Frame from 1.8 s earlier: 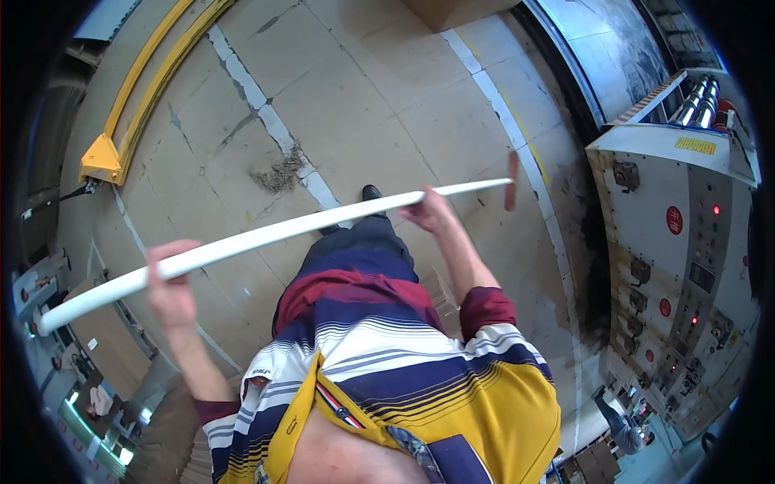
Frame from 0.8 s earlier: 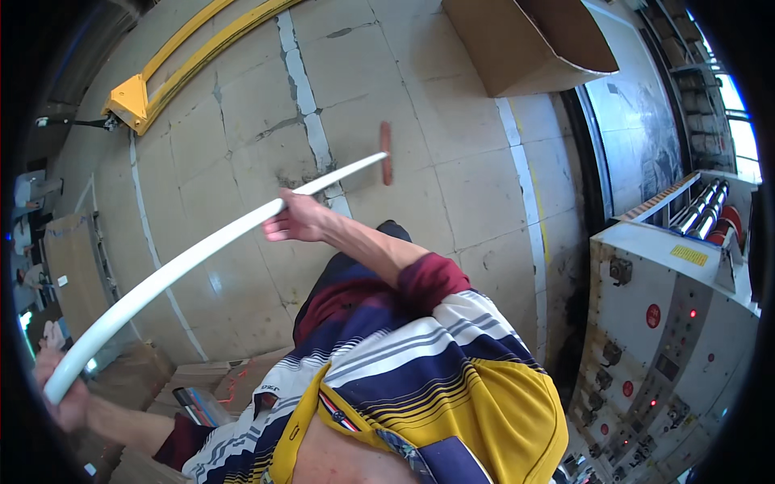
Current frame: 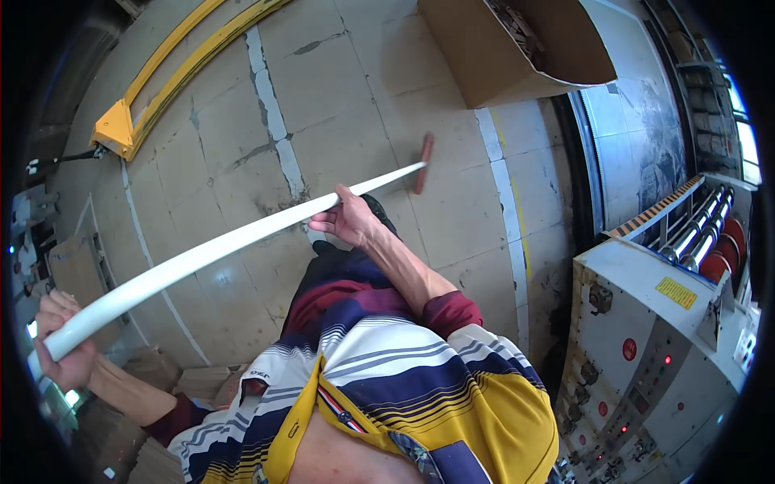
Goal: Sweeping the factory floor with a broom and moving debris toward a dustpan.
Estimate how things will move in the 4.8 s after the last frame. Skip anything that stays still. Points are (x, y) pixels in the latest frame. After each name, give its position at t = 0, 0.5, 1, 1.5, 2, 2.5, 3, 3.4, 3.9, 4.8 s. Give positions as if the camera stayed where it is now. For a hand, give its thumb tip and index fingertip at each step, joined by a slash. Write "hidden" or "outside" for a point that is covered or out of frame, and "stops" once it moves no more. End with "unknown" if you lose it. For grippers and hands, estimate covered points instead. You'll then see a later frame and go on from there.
push broom with white handle: (303, 211) (297, 222) (293, 254) (217, 332) (240, 312) (192, 331) (208, 257) (184, 294) (262, 285) (242, 233)
left hand: (48, 346)/(67, 332) (140, 359)/(155, 339) (213, 384)/(218, 368) outside (172, 413)/(177, 403) (162, 483)/(165, 474) (138, 402)/(150, 392) (159, 472)/(168, 457) (294, 436)/(299, 419) (257, 338)/(262, 325)
right hand: (342, 189)/(325, 201) (343, 184)/(336, 194) (330, 194)/(331, 204) (226, 310)/(230, 328) (286, 260)/(286, 273) (220, 291)/(225, 309) (252, 212)/(257, 229) (222, 232)/(233, 247) (267, 248)/(275, 252) (228, 187)/(237, 187)

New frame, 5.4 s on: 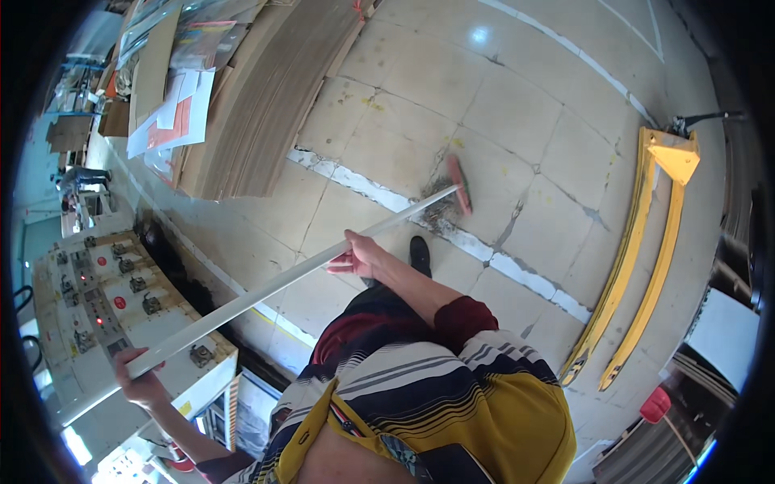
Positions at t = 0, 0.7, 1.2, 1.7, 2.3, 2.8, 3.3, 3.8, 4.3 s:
push broom with white handle: (327, 255) (313, 302) (322, 307) (345, 296) (403, 294) (316, 190) (349, 216) (366, 232) (402, 253)
left hand: (116, 366)/(131, 356) (168, 431)/(183, 423) (186, 411)/(193, 400) (140, 364)/(148, 359) (162, 300)/(177, 287) (89, 159)/(105, 157) (104, 191)/(127, 189) (70, 291)/(93, 280) (231, 310)/(249, 293)
right hand: (348, 231)/(338, 242) (338, 268)/(335, 275) (357, 267)/(350, 276) (369, 259)/(356, 265) (444, 276)/(426, 276) (351, 190)/(334, 194) (397, 210)/(382, 214) (380, 213)/(368, 217) (452, 221)/(439, 223)

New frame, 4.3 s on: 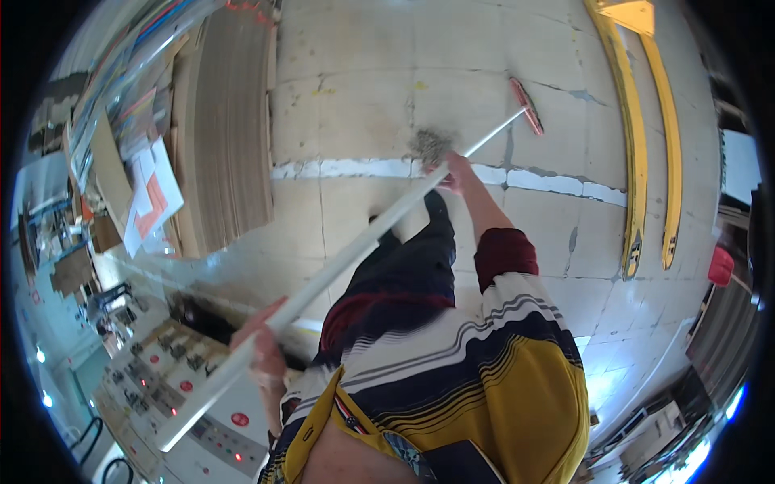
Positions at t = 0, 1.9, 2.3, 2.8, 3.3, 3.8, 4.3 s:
push broom with white handle: (406, 203) (357, 230) (350, 238) (293, 190) (350, 256) (315, 197) (272, 278)
left hand: (252, 335)/(266, 312) (104, 329)/(126, 304) (79, 298)/(91, 283) (50, 254)/(54, 233) (112, 231)/(134, 225) (35, 265)/(46, 241) (127, 363)/(138, 352)
right hand: (446, 153)/(434, 162) (382, 201)/(364, 209) (375, 212)/(358, 221) (315, 171)/(298, 178) (393, 237)/(377, 242) (338, 172)/(318, 180) (338, 224)/(330, 231)

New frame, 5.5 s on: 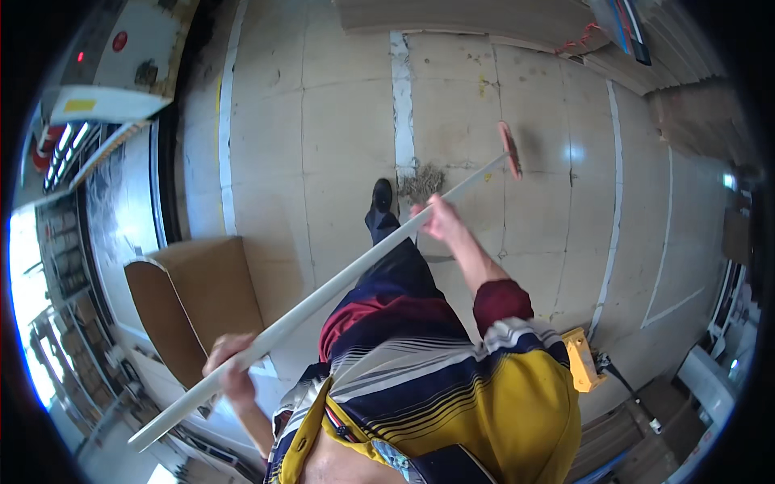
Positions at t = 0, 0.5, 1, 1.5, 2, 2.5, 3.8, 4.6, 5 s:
push broom with white handle: (387, 244) (374, 337) (433, 336) (463, 351) (474, 332) (546, 395) (444, 397) (342, 439) (333, 444)
left hand: (235, 368)/(244, 351) outside/(295, 476) outside/(409, 473) outside (536, 481)/(525, 472) outside/(563, 482) (493, 393)/(497, 390) (358, 434)/(364, 430) (341, 441)/(346, 438)
right hand: (426, 198)/(418, 203) (377, 285)/(370, 295) (427, 251)/(423, 260) (442, 308)/(443, 315) (446, 294)/(445, 296) (504, 314)/(501, 314) (450, 272)/(454, 273) (312, 360)/(314, 360) (248, 398)/(249, 397)

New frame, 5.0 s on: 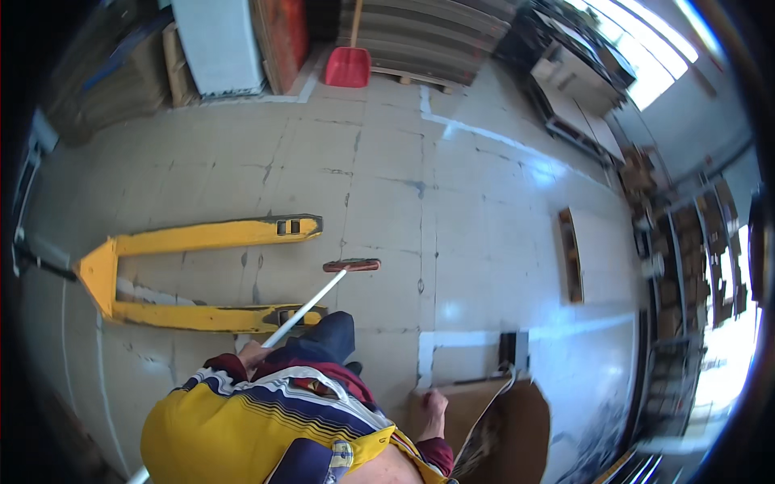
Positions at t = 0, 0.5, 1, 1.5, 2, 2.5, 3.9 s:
push broom with white handle: (297, 316) (335, 227) (360, 127) (340, 127) (345, 98) (378, 70) (445, 118)
red shovel-style dustpan with wooden handle: (348, 65) (348, 65) (348, 65) (348, 65) (348, 65) (345, 70) (317, 111)
left hand: (272, 350)/(263, 356) (329, 257)/(322, 265) (358, 143)/(357, 149) (363, 141)/(354, 148) (363, 97)/(369, 99) (397, 60)/(403, 63) (443, 100)/(443, 96)
right hand: (428, 392)/(425, 395) (454, 293)/(457, 294) (460, 200)/(465, 194) (426, 57)/(424, 58) (386, 55)/(388, 55) (348, 19)/(347, 17) (362, 70)/(361, 68)

